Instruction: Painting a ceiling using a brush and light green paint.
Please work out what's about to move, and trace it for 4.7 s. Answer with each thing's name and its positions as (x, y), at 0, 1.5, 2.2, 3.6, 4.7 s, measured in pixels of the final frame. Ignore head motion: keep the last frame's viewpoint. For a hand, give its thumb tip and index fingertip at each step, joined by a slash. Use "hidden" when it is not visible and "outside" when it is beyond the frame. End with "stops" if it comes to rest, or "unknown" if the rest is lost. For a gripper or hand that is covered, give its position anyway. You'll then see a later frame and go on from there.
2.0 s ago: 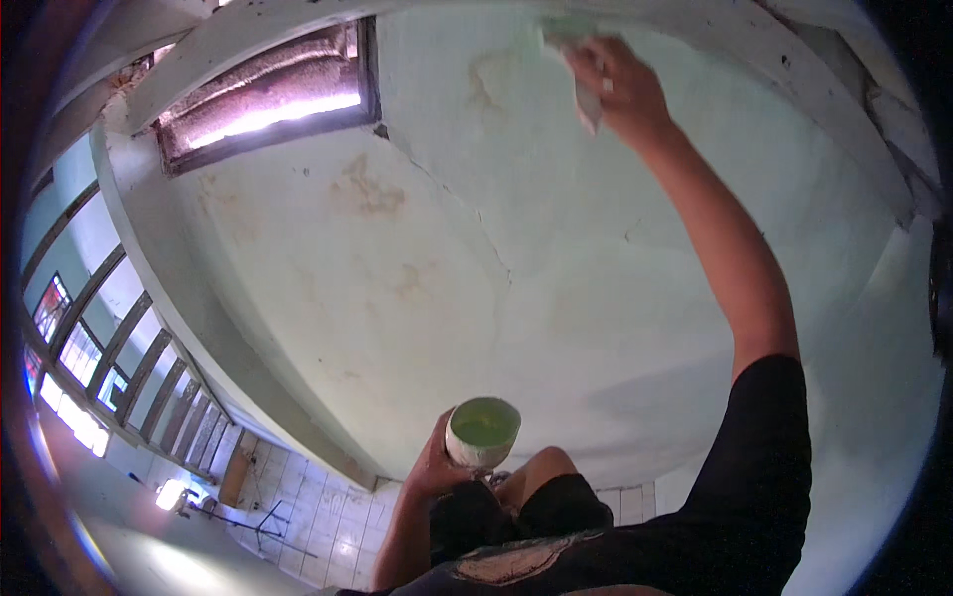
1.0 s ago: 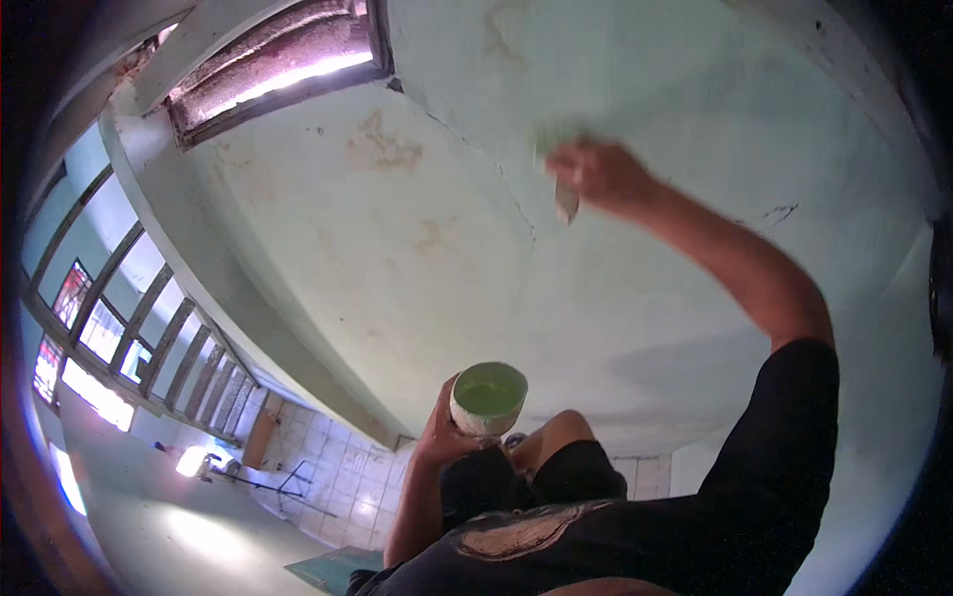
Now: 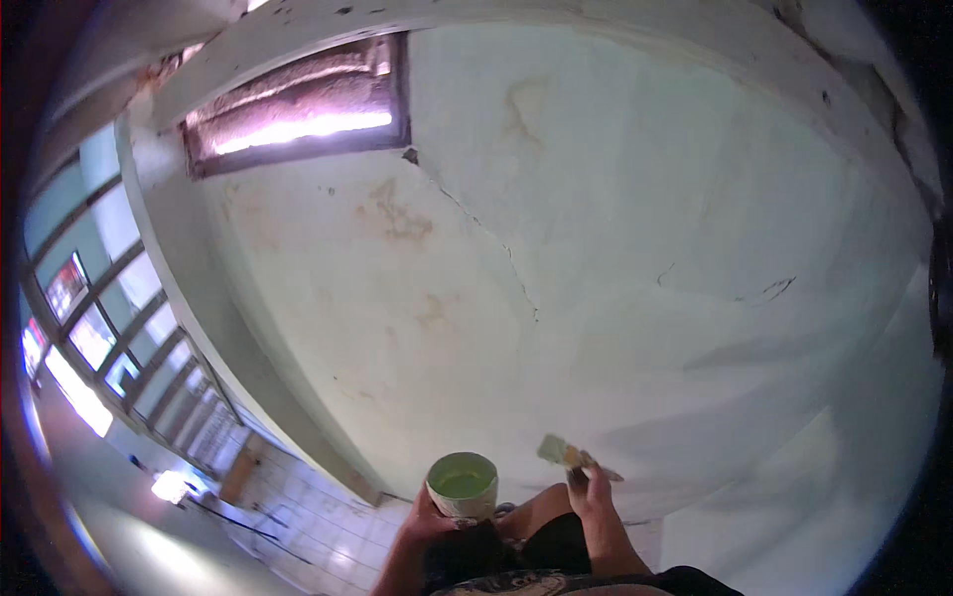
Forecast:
flat paintbrush with red-tipped handle: (575, 457) (591, 430) (646, 110) (644, 98) (630, 108)
white plastic cup of green paint: (462, 487) (489, 472) (478, 492) hidden (498, 506)
right hand: (586, 457)/(582, 453) (608, 427)/(593, 417) (649, 137)/(642, 110) (654, 141)/(643, 105) (635, 134)/(625, 113)

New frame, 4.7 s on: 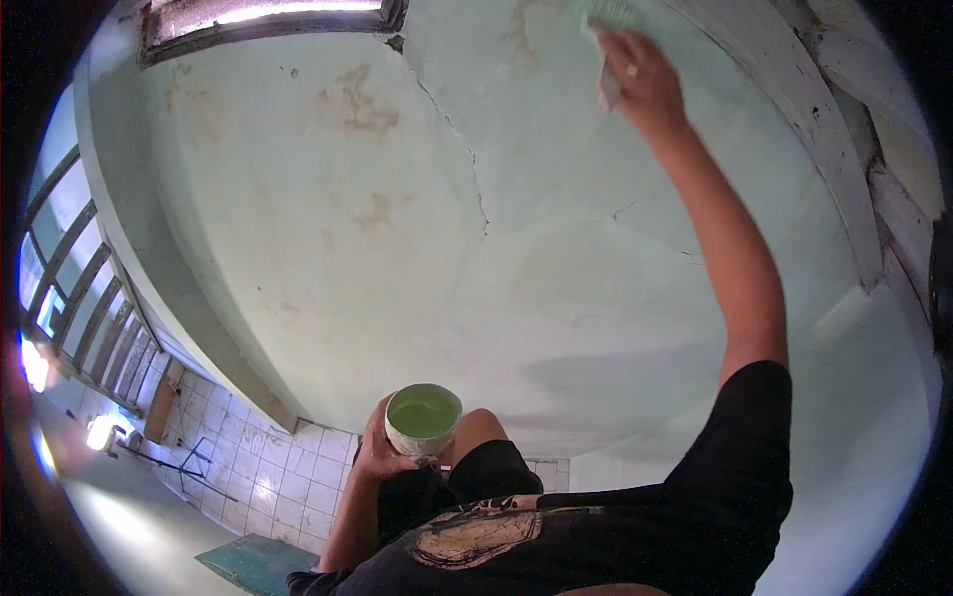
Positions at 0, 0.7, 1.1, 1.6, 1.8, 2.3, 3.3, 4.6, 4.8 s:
flat paintbrush with red-tipped handle: (609, 45) (509, 209) (560, 82) (593, 72) (622, 11) (518, 336) (518, 433) (538, 346) (656, 147)
white plastic cup of green paint: (423, 422) (404, 432) (395, 436) (400, 432) (406, 429) (394, 433) (429, 400) (414, 403) (415, 404)
right hand: (607, 69)/(603, 48) (520, 207)/(522, 184) (568, 98)/(567, 81) (589, 77)/(597, 63) (621, 22)/outside (517, 347)/(522, 333) (531, 433)/(519, 431) (544, 357)/(541, 352) (653, 160)/(666, 152)

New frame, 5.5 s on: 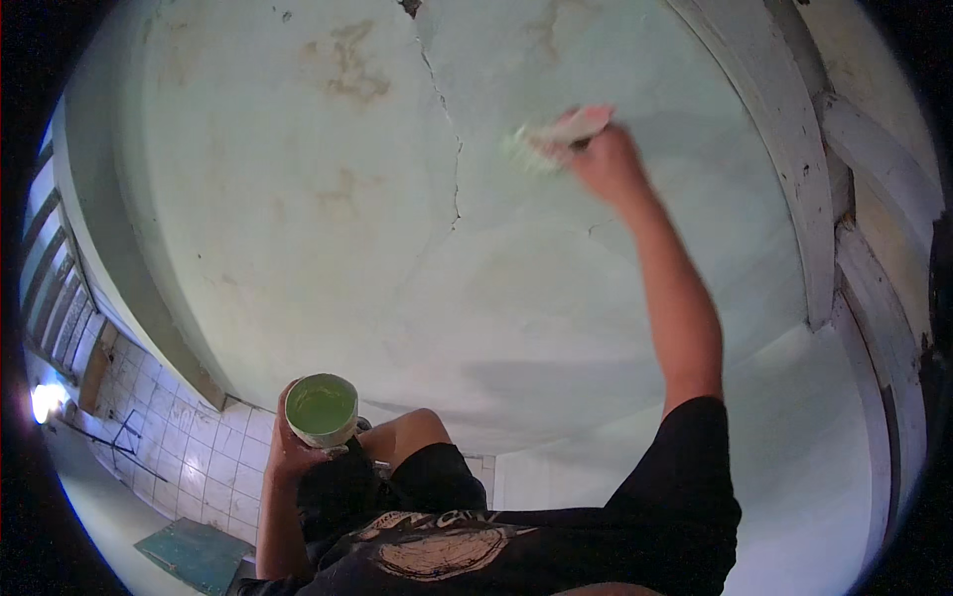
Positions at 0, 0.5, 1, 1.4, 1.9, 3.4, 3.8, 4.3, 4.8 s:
flat paintbrush with red-tipped handle: (555, 137) (515, 216) (653, 37) (459, 326) (464, 417) (388, 397) (375, 405) (411, 400) (456, 348)
white plastic cup of green paint: (322, 413) (329, 415) (328, 422) (317, 419) (346, 416) (332, 387) (333, 389) (338, 384) (370, 382)
left hand: (339, 457)/(306, 383) (346, 455)/(310, 387) (347, 461)/(312, 393) (334, 454)/(280, 386) (350, 419)/(284, 373) (349, 402)/(281, 339) (350, 406)/(282, 340) (351, 412)/(287, 342) (383, 430)/(341, 337)
right hand: (547, 149)/(561, 134) (513, 228)/(511, 217) (653, 55)/(658, 33) (462, 332)/(463, 321) (476, 423)/(480, 411) (394, 402)/(381, 386) (382, 411)/(367, 403) (403, 408)/(396, 400) (477, 356)/(480, 332)

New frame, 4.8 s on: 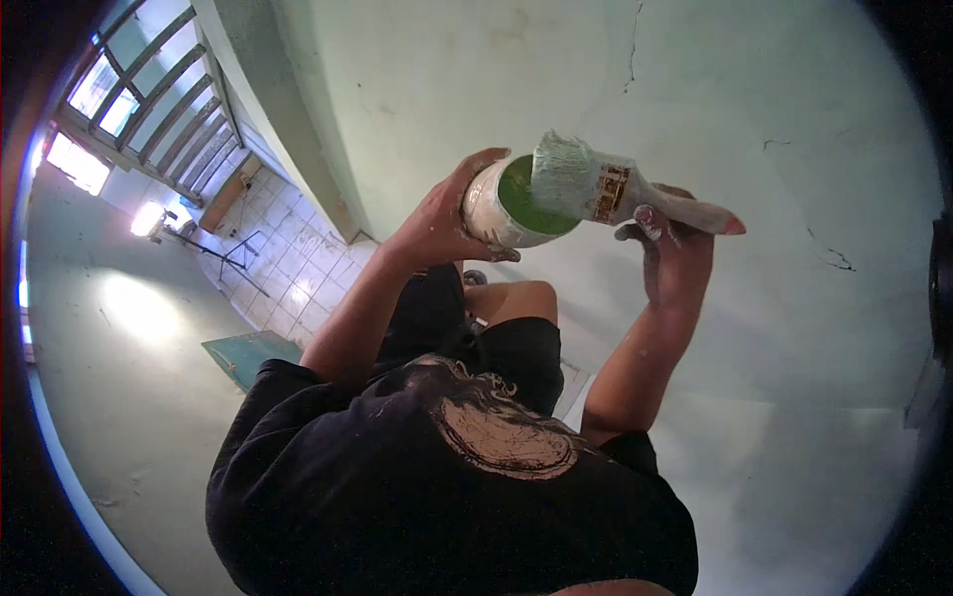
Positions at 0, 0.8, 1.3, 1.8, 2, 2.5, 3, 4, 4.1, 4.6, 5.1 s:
flat paintbrush with red-tipped handle: (618, 192) (700, 207) (634, 214) (629, 217) (628, 217) (635, 220) (587, 215) hidden hidden outside outside
white plastic cup of green paint: (518, 203) (541, 217) (529, 216) (526, 219) (526, 221) (527, 217) (514, 214) hidden hidden (559, 164) (544, 169)
left hand: (512, 256)/(503, 151) (524, 270)/(522, 164) (516, 268)/(517, 165) (516, 270)/(516, 171) (516, 272)/(516, 173) (518, 269)/(515, 173) (510, 261)/(505, 184) unknown
right hand: (637, 204)/(645, 188) (717, 242)/(735, 213) (658, 242)/(673, 219) (651, 246)/(657, 217) (644, 246)/(647, 219) (656, 248)/(659, 219) (605, 229)/(590, 211) unknown

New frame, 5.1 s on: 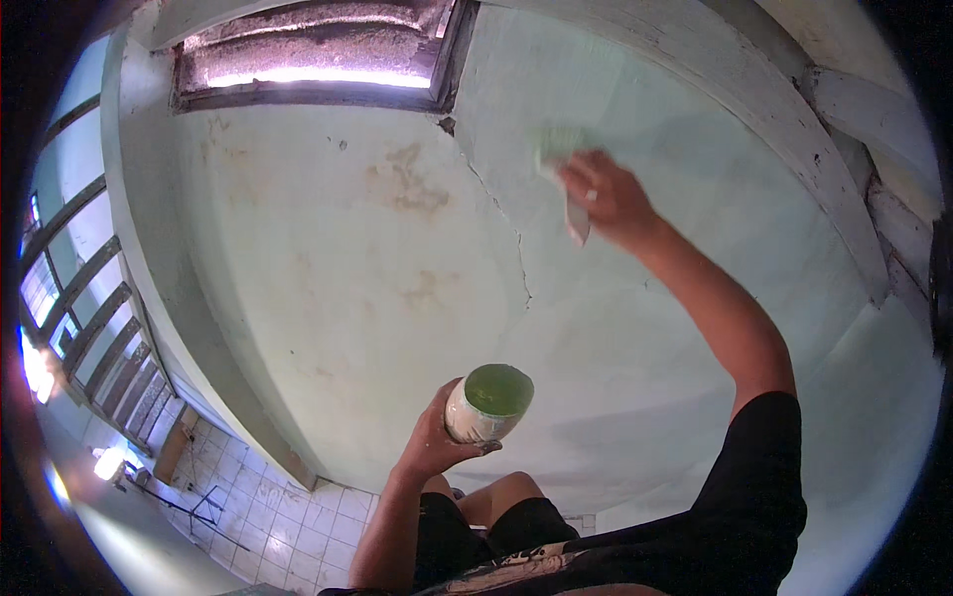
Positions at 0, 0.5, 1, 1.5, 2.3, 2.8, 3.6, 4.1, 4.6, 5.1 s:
flat paintbrush with red-tipped handle: (569, 176) (606, 70) (572, 153) (527, 272) (573, 214) (590, 201) (611, 152) (567, 250) (570, 229) (595, 142)
right hand: (574, 191)/(563, 173) (604, 71)/(606, 55) (560, 162)/(574, 147) (540, 275)/(527, 258) (579, 218)/(577, 206) (596, 223)/(588, 199) (618, 172)/(608, 144) (577, 258)/(567, 242) (572, 241)/(566, 231) (594, 155)/(589, 135)

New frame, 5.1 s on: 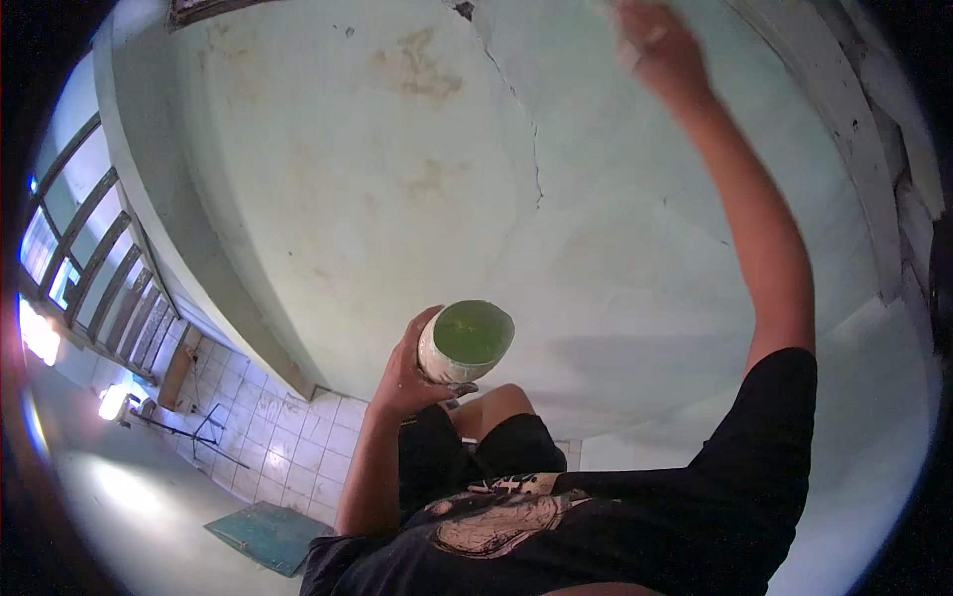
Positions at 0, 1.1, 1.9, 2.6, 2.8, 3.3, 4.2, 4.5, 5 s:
flat paintbrush with red-tipped handle: (621, 22) (543, 381) (534, 399) (572, 261) (594, 115) outside outside (520, 94) (536, 101)
white plastic cup of green paint: (465, 343) (471, 400) (467, 426) stops
left hand: (473, 387)/(440, 310) (461, 422)/(446, 376) (459, 448)/(448, 396) (478, 43)/(486, 2) outside outside outside unknown
right hand: (619, 38)/(613, 13) (557, 387)/(549, 380) (547, 400)/(538, 389) (581, 265)/(578, 250) (589, 123)/(593, 102) outside (580, 0)/outside (527, 84)/(521, 74) (560, 106)/(534, 77)

